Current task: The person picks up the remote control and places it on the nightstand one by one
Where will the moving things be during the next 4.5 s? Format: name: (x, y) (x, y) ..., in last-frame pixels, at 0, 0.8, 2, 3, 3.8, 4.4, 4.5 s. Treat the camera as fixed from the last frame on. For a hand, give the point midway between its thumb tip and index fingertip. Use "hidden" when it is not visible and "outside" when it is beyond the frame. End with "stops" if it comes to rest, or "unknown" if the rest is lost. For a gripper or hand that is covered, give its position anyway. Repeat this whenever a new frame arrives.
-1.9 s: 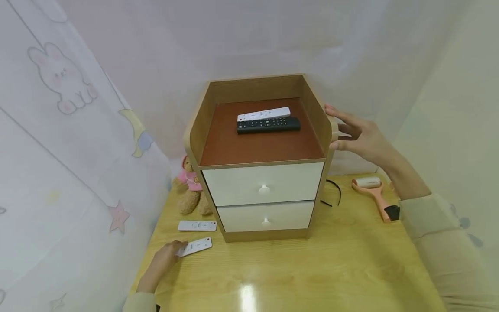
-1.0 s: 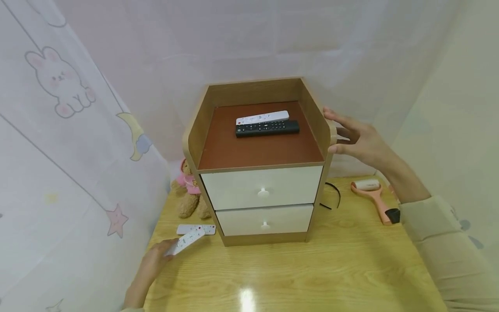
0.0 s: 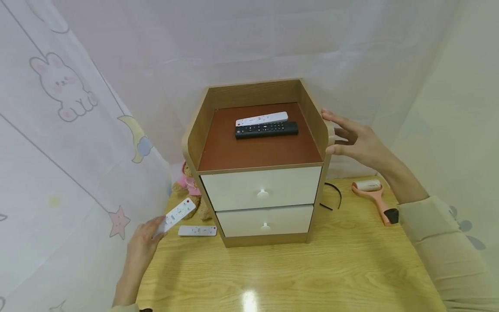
white remote control: (175, 216) (165, 196) (150, 163) (157, 137) (174, 126) (194, 118) (196, 117)
left hand: (157, 227) (146, 209) (129, 178) (133, 151) (149, 138) (167, 127) (169, 125)

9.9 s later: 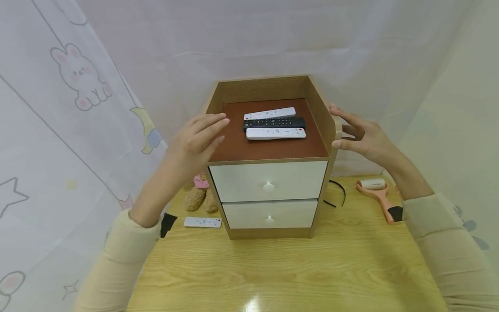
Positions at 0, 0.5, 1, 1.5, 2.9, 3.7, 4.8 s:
left hand: (221, 131) (171, 171) (194, 213) (201, 220) (196, 223) (191, 225) (188, 218)

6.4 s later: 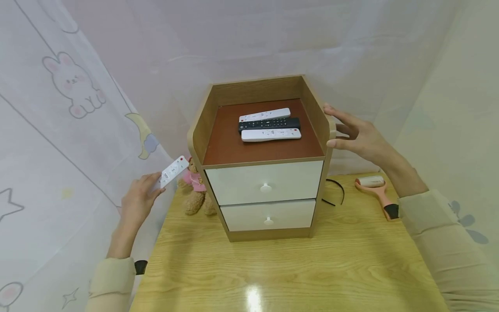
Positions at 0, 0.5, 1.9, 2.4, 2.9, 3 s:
white remote control: (171, 173) (162, 155) (180, 107) (191, 100) (201, 92) (206, 93)
left hand: (156, 182) (146, 165) (158, 116) (168, 108) (181, 98) (185, 97)

